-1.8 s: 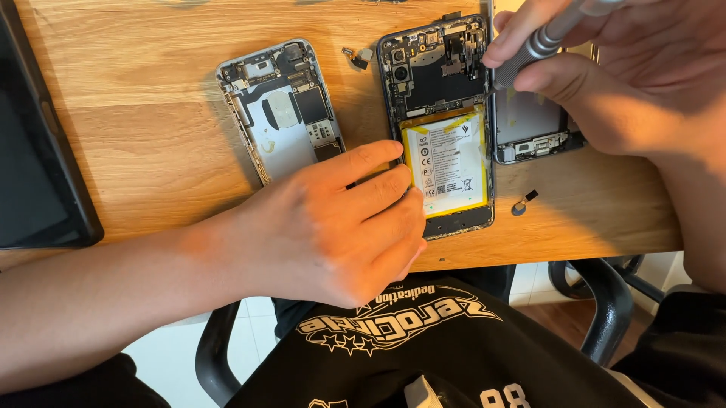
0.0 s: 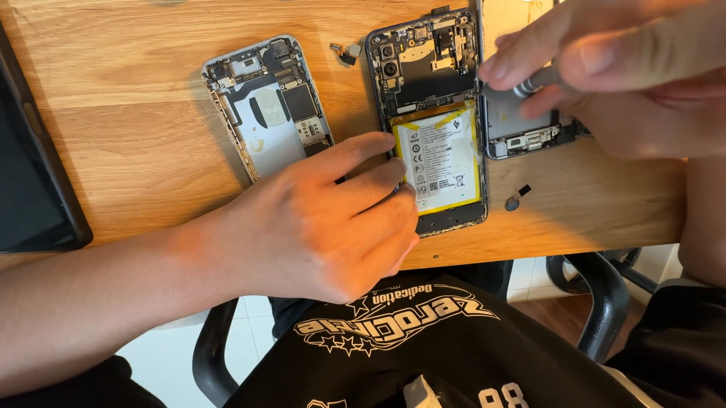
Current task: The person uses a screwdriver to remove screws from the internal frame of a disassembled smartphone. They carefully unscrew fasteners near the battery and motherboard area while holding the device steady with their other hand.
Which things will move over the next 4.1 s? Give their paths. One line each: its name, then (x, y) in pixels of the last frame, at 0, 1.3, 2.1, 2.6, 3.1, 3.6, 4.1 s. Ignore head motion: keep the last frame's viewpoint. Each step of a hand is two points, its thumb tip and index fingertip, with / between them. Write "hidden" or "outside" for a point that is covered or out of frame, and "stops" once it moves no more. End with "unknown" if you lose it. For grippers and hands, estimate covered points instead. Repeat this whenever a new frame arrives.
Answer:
silver precision screwdriver: (531, 84) (547, 84) (556, 59) (492, 109) (487, 151) (485, 164) (487, 165)
left hand: (427, 226)/(392, 215) (428, 216)/(379, 222) (421, 211)/(393, 209) (427, 191)/(408, 199) (433, 185)/(415, 172) (422, 170)/(414, 174) (422, 164)/(412, 181)
right hand: (575, 69)/(510, 78) (583, 78)/(516, 90) (531, 99)/(521, 81) (491, 127)/(509, 71) (532, 127)/(447, 146) (532, 151)/(456, 161) (550, 155)/(468, 157)

